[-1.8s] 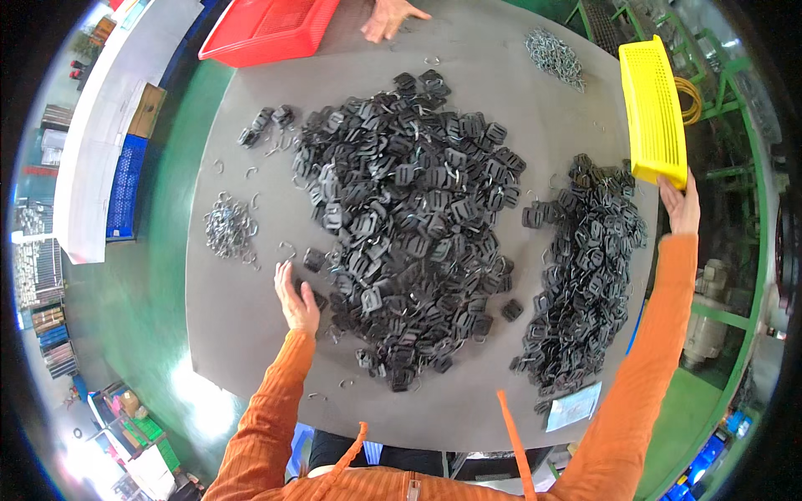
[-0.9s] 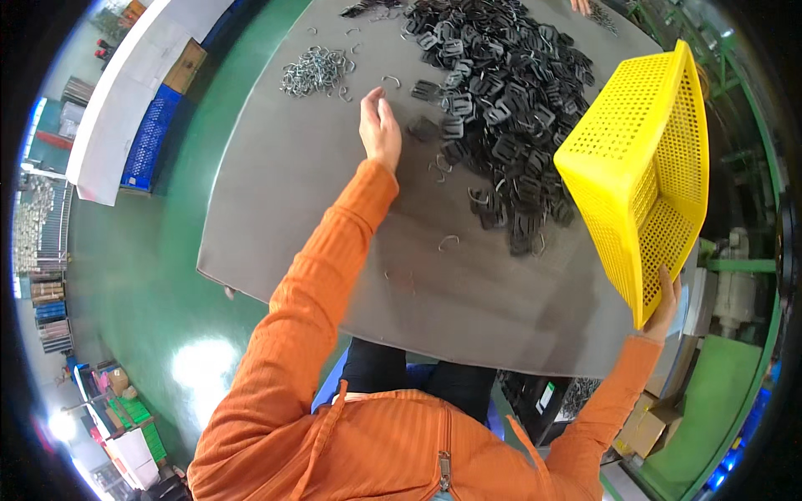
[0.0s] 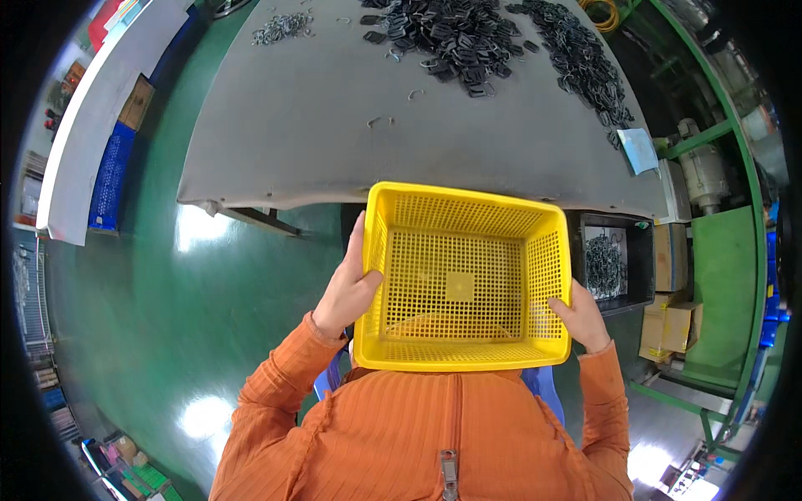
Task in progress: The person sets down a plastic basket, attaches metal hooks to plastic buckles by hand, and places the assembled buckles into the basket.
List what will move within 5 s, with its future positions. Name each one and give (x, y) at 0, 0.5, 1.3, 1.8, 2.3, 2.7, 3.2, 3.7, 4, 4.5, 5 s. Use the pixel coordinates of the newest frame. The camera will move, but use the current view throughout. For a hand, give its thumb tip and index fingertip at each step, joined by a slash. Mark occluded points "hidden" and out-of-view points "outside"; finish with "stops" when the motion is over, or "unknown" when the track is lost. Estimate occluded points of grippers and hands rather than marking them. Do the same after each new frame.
yellow plastic basket: (461, 281) (446, 269) stops
black plastic buckle: hidden hidden (436, 98) (448, 121) (443, 128) (441, 146) (436, 144) (441, 148) (438, 152) (416, 159) (393, 301)
black plastic buckle: hidden hidden hidden (478, 81) (478, 81) (478, 81) (478, 81) (478, 87) (474, 93) (440, 142) (396, 270)
left hand: (375, 271)/(366, 210) (346, 225)/(329, 190) (423, 95)/(423, 80) (428, 118)/(429, 104) (413, 128)/(417, 112) (406, 124)/(408, 108) (429, 147)/(434, 116) (456, 152)/(439, 127) (448, 157)/(444, 129) (419, 158)/(423, 131) (416, 111)/(407, 81)
right hand: (553, 299)/(553, 282) (536, 219)/(549, 227) (450, 81)/(445, 70) (460, 104)/(458, 108) (442, 131)/(443, 108) (440, 152)/(450, 121) (448, 148)/(441, 123) (474, 102)/(486, 93) (471, 105)/(479, 87) (437, 154)/(438, 127) (455, 94)/(454, 84)

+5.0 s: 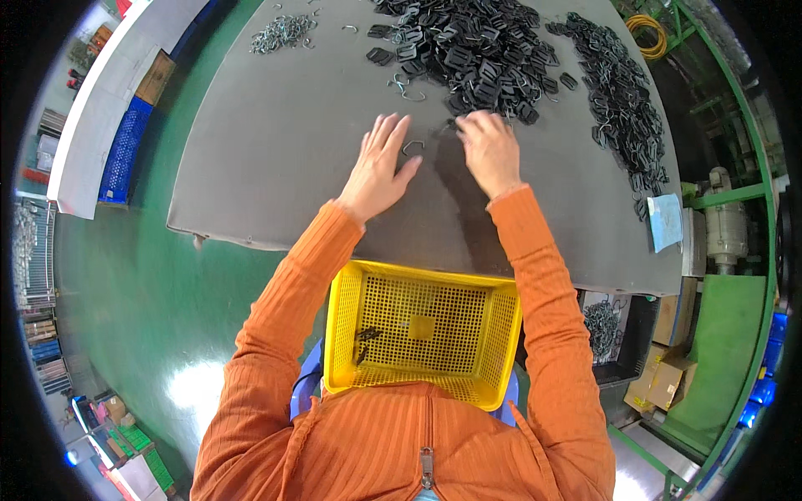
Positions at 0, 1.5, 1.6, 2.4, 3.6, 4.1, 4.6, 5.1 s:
black plastic buckle: hidden (485, 123) (488, 124) (543, 143) hidden hidden hidden hidden
left hand: (409, 155)/(402, 117) (450, 111)/(435, 109) (447, 110)/(432, 110) (406, 102)/(381, 98) (422, 166)/(409, 144) (421, 262)/(420, 241) (421, 144)/(424, 118) (336, 134)/(345, 112)
right hand: (460, 135)/(460, 121) (482, 137)/(496, 116) (484, 136)/(497, 116) (544, 134)/(535, 124) (423, 104)/(427, 81) (470, 255)/(469, 233) (440, 150)/(448, 121) (434, 155)/(434, 128)

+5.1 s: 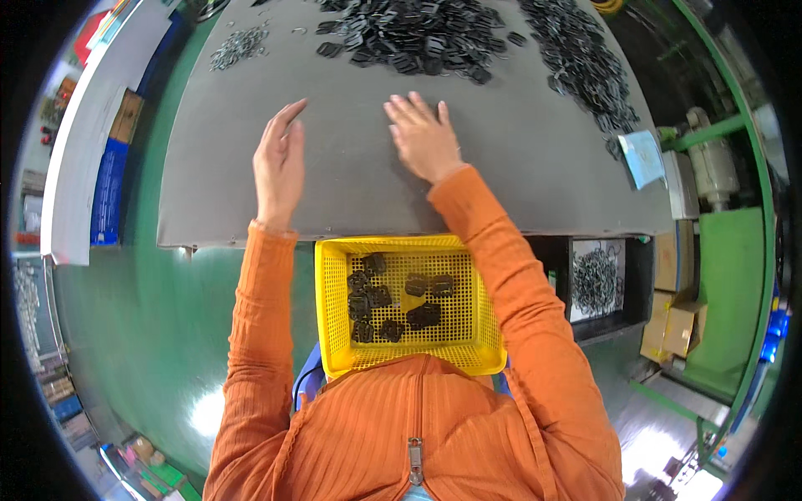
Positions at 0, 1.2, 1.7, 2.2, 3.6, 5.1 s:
black plastic buckle: hidden hidden (376, 139) (356, 140) hidden hidden
left hand: (296, 123)/(301, 102) (379, 124)/(379, 105) (375, 159)/(370, 135) (352, 120)/(364, 121) (435, 159)/(426, 134) (412, 233)/(407, 220)
right hand: (396, 130)/(392, 106) (424, 56)/(431, 46) (445, 92)/(447, 81) (441, 113)/(441, 110) (466, 140)/(444, 134) (430, 211)/(419, 186)

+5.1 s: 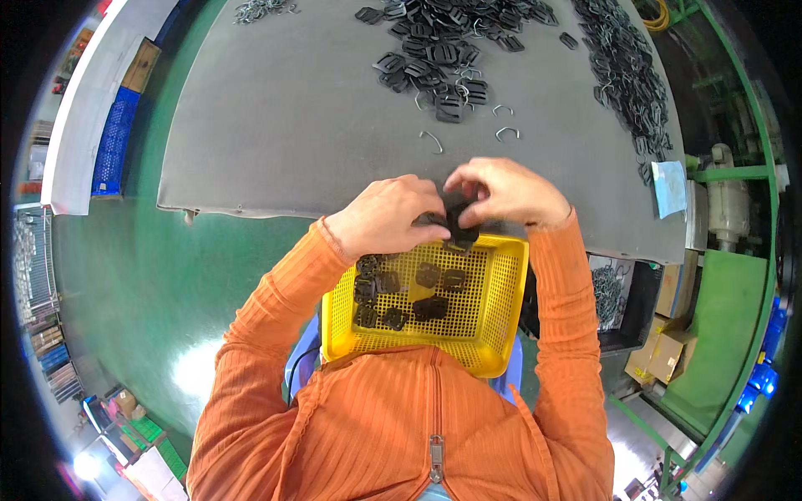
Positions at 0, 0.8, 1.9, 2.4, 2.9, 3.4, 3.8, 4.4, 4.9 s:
handful of black plastic buckles: hidden hidden (379, 95) (379, 95) (379, 95) (379, 95) (385, 89) (386, 101) (413, 186)
left hand: (443, 229)/(438, 212) (436, 62)/(429, 55) (337, 59)/(343, 57) (368, 61)/(360, 62) (350, 55)/(347, 50) (368, 11)/outside (363, 52)/(371, 37) (376, 79)/(376, 63) (391, 187)/(384, 160)
right hand: (464, 207)/(456, 179) (527, 100)/(524, 91) (417, 26)/(418, 23) (429, 42)/(422, 42) (413, 42)/(407, 22) (418, 24)/(412, 21) (418, 50)/(421, 34) (408, 67)/(420, 67) (404, 161)/(407, 146)

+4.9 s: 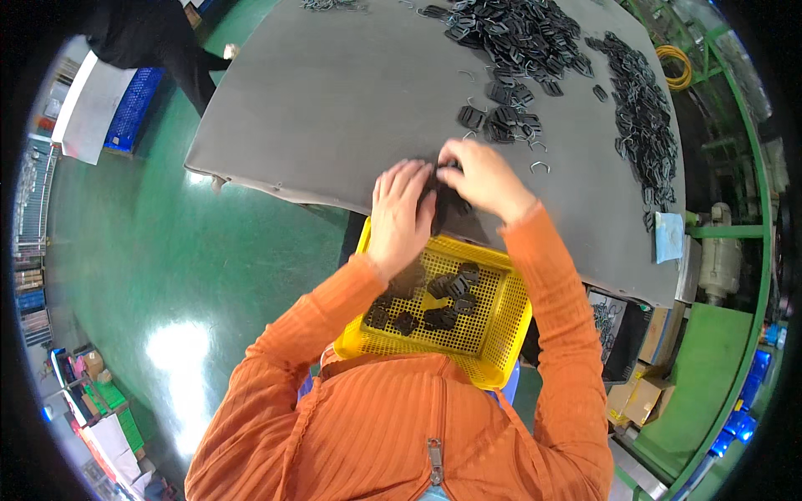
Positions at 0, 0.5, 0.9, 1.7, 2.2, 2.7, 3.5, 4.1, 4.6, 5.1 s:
handful of black plastic buckles: (441, 200) (421, 289) (421, 289) hidden hidden hidden hidden hidden hidden hidden
black plastic buckle: hidden hidden hidden hidden hidden hidden (547, 135) (556, 129) (515, 237) hidden
black plastic buckle: hidden hidden hidden hidden hidden hidden (492, 94) (501, 107) (456, 187) hidden
left hand: (429, 196)/(428, 170) (472, 130)/(469, 110) (482, 107)/(477, 96) (491, 98)/(465, 80) (491, 79)/(482, 68) (492, 140)/(486, 130) (498, 94)/(496, 87) (502, 108)/(493, 97) (465, 208)/(469, 200) (490, 124)/(480, 108)
right hand: (442, 176)/(447, 162) (505, 121)/(512, 108) (509, 124)/(507, 100) (556, 83)/(562, 89) (529, 89)/(538, 85) (521, 102)/(528, 98) (549, 132)/(540, 118) (551, 143)/(559, 131) (504, 254)/(511, 231) (490, 227)/(497, 212)

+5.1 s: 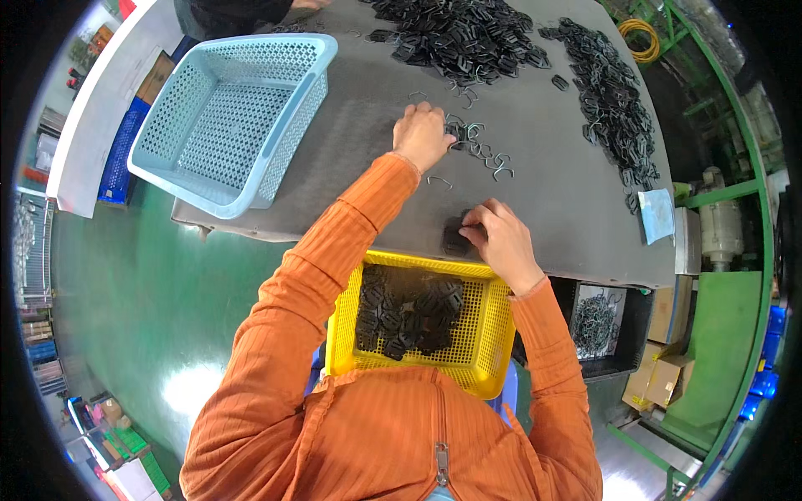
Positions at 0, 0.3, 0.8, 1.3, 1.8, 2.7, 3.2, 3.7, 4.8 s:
bunch of metal hooks: (476, 145) (476, 145) (448, 130) (429, 124) (517, 209) (608, 330) hidden hidden hidden
black plastic buckle: (560, 83) (560, 83) (560, 83) (560, 83) (560, 83) (560, 83) (560, 83) (532, 62) (498, 176)
left hand: (448, 136)/(436, 122) (441, 99)/(436, 94) (438, 251)/(439, 241) (392, 175)/(398, 172) (362, 160)/(374, 158) (509, 225)/(507, 184) (543, 162)/(547, 138) (425, 86)/(414, 67) (387, 111)/(398, 107)
right hand: (459, 237)/(464, 221) (455, 256)/(461, 229) (447, 127)/(468, 94) (423, 111)/(429, 87) (398, 177)/(389, 152) (611, 334)/(616, 327) (585, 199)/(592, 185) (535, 51)/(542, 48) (494, 183)/(492, 158)

